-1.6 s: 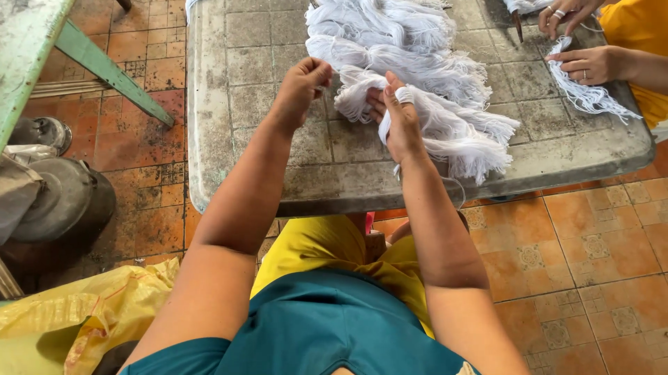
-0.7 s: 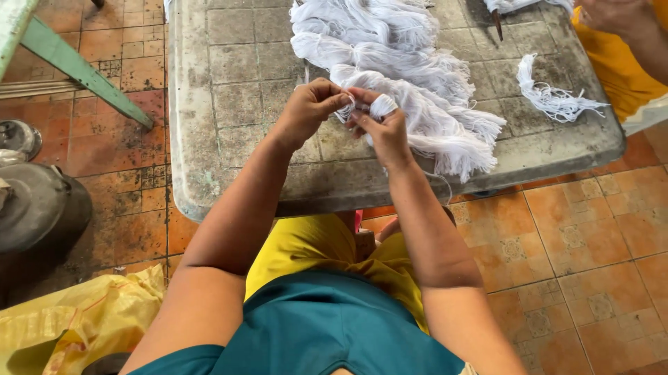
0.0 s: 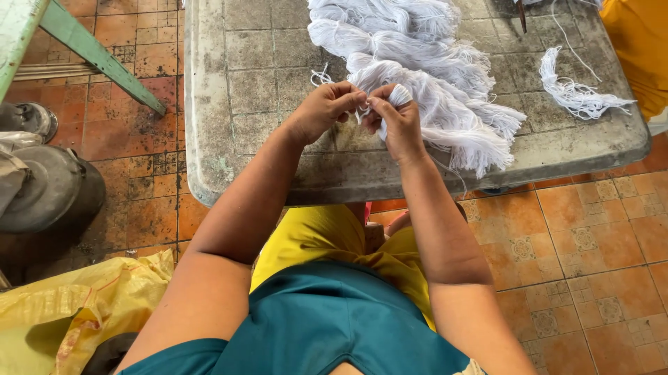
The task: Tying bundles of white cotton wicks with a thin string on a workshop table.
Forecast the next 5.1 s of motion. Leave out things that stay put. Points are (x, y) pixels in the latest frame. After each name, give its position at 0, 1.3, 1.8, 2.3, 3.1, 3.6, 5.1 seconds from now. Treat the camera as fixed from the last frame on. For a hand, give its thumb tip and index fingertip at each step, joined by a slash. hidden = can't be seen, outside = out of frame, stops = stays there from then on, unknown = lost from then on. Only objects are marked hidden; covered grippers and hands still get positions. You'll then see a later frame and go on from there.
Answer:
bunch of looped white wicks: (398, 98) (412, 95) (405, 122) (406, 122) (404, 121) (410, 120) (351, 99)
single white cotton string: (361, 108) (316, 108) (321, 111) (342, 133) (315, 108) (308, 88) (260, 98)
left hand: (366, 95)/(364, 104) (399, 103)/(395, 95) (274, 127)/(264, 140) (303, 152)/(301, 143) (242, 112)/(239, 117) (209, 95)/(205, 99) (357, 72)/(357, 66)
right hand: (372, 96)/(371, 100) (387, 95)/(386, 101) (437, 79)/(436, 83) (436, 80)/(436, 80) (429, 78)/(430, 78) (436, 79)/(446, 84) (351, 52)/(342, 61)

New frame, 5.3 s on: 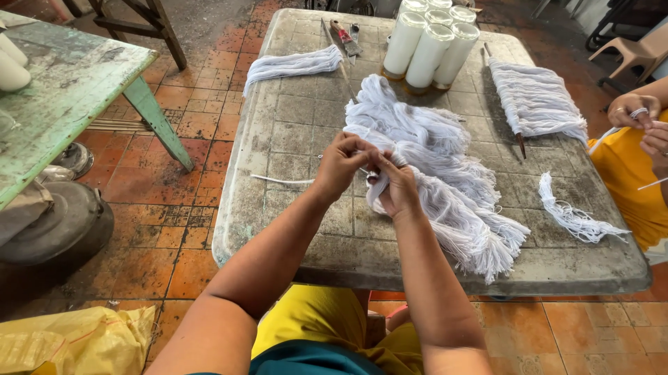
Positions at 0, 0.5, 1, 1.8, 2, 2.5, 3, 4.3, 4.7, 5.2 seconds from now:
bunch of looped white wicks: (377, 191) (404, 162) (393, 176) (442, 202) (398, 186) (390, 170) (428, 197) (367, 174) (363, 176) (416, 186)
single white cotton string: (337, 161) (337, 161) (337, 161) (337, 161) (344, 158) (351, 157) (364, 166) (328, 179) (326, 181) (334, 168)
left hand: (379, 156)/(378, 152) (380, 157)/(376, 158) (377, 157)/(377, 151) (333, 160)/(326, 164) (338, 176)/(331, 176) (331, 130)/(331, 134) (286, 161)/(290, 170) (311, 171)/(309, 170) (310, 173)/(311, 169) (293, 167)/(289, 174)
right hand: (378, 154)/(378, 158) (382, 153)/(381, 154) (409, 148)/(399, 158) (532, 189)/(545, 163) (405, 159)/(410, 129) (363, 173)/(362, 168) (491, 173)/(490, 176) (350, 184)/(351, 182) (349, 185)/(349, 184) (419, 156)/(420, 145)

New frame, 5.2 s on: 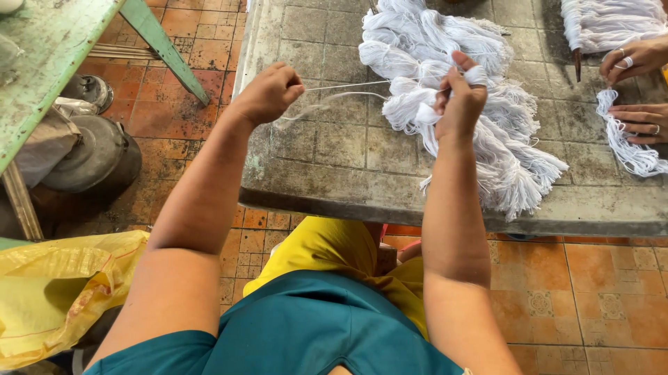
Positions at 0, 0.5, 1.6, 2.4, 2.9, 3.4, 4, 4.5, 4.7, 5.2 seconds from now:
bunch of looped white wicks: (444, 109) (436, 115) (437, 120) (453, 84) (446, 79) (399, 115) (436, 80) (440, 81) (443, 82) (408, 96)
single white cotton string: (350, 89) (351, 101) (378, 103) (339, 91) (315, 87) (311, 85) (300, 113) stops
left hand: (303, 88)/(300, 96) (306, 91)/(303, 95) (348, 92)/(339, 97) (277, 35)/(266, 67) (408, 72)/(409, 72) (407, 87)/(406, 85) (401, 72)/(396, 73) (409, 70)/(406, 72) (408, 73)/(406, 75) (404, 74)/(404, 76)
right hand: (450, 71)/(454, 57) (465, 71)/(465, 56) (492, 65)/(498, 52) (415, 78)/(443, 48) (407, 68)/(438, 37) (401, 76)/(401, 87) (410, 73)/(408, 78) (409, 77)/(412, 75) (417, 68)/(414, 72) (378, 108)/(403, 63)

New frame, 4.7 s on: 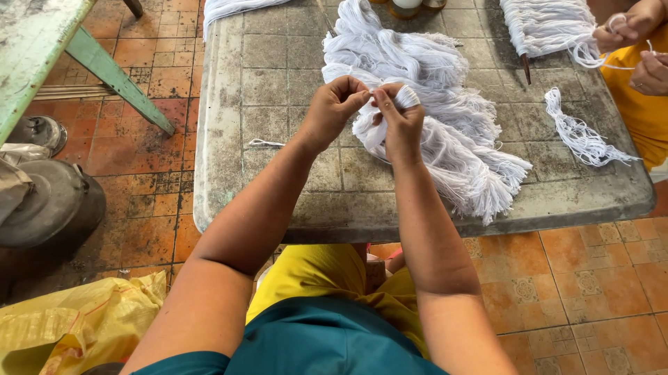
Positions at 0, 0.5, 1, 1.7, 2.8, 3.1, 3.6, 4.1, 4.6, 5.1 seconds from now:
bunch of looped white wicks: (406, 99) (374, 116) (586, 156) (412, 101) (421, 100) (425, 99) (422, 103) (364, 125) (399, 150) (409, 148)
single white cotton string: hidden hidden hidden hidden hidden (385, 105) (136, 45) (219, 151) (318, 100) (318, 128)
left hand: (372, 94)/(370, 95) (368, 95)/(368, 97) (352, 99)/(352, 102) (365, 109)/(361, 106) (368, 100)/(371, 98) (381, 104)/(376, 102) (56, 37)/(64, 18) (341, 135)/(345, 134) (286, 105)/(288, 103) (239, 128)/(239, 124)
right hand: (380, 88)/(377, 92) (348, 131)/(366, 84) outside/(659, 161) (383, 115)/(389, 92) (388, 113)/(394, 82) (394, 113)/(403, 88) (388, 122)/(399, 96) (340, 149)/(336, 122) (408, 94)/(406, 100) (438, 82)/(429, 92)

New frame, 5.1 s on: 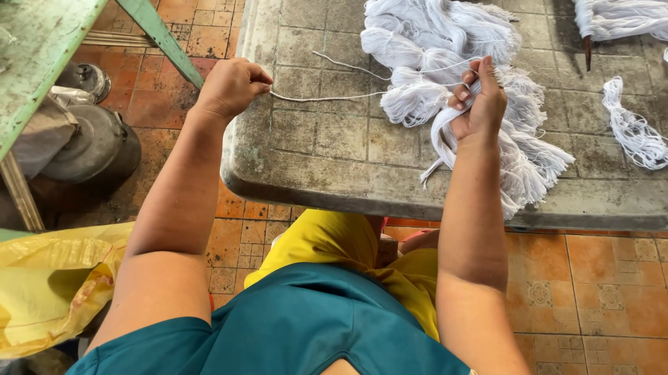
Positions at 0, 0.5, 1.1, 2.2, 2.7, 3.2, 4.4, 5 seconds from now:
bunch of looped white wicks: (443, 127) (443, 125) (454, 119) (407, 115) (446, 75) (452, 77) (426, 86) (429, 88)
single white cotton string: (350, 96) (364, 74) (356, 38) (315, 83) stops
left hand: (271, 88)/(271, 83) (315, 51)/(311, 54) (272, 27)/(268, 29) (415, 89)/(414, 84) (408, 69)/(405, 66) (414, 71)/(409, 67) (411, 71)/(410, 72) (414, 86)/(409, 86)
right hand: (487, 57)/(475, 67) (482, 59)/(469, 68) (491, 58)/(493, 60) (406, 76)/(400, 85) (415, 69)/(415, 71) (423, 67)/(421, 70) (398, 101)/(403, 99) (411, 95)/(412, 99)

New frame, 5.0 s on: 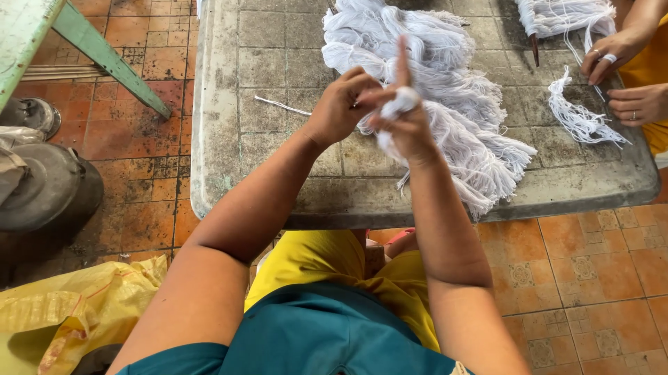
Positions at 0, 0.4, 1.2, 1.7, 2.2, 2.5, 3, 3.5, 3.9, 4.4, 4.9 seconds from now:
bunch of looped white wicks: (399, 105) (590, 132) (405, 92) (405, 92) (403, 90) (405, 87) (402, 87) (393, 91) (362, 104) (393, 134) (392, 134)
single white cotton string: hidden hidden hidden hidden hidden hidden (325, 47) (67, 98) (285, 153) (295, 118) (308, 143)
left hand: (383, 101)/(378, 102) (361, 87)/(361, 90) (364, 84)/(360, 90) (363, 78)/(357, 92) (366, 77)/(362, 91) (364, 77)/(373, 67) (311, 44)/(314, 47) (229, 54)/(234, 51) (339, 105)/(340, 102) (224, 112)/(221, 110) (256, 156)/(251, 156)
right hand: (382, 113)/(384, 117) (660, 108)/(638, 101) (374, 97)/(375, 91) (374, 93)/(376, 92) (376, 89)/(376, 93) (381, 85)/(381, 93) (374, 108)/(381, 87) (367, 86)/(366, 82) (339, 111)/(337, 112) (404, 69)/(406, 76) (404, 68)/(405, 76)

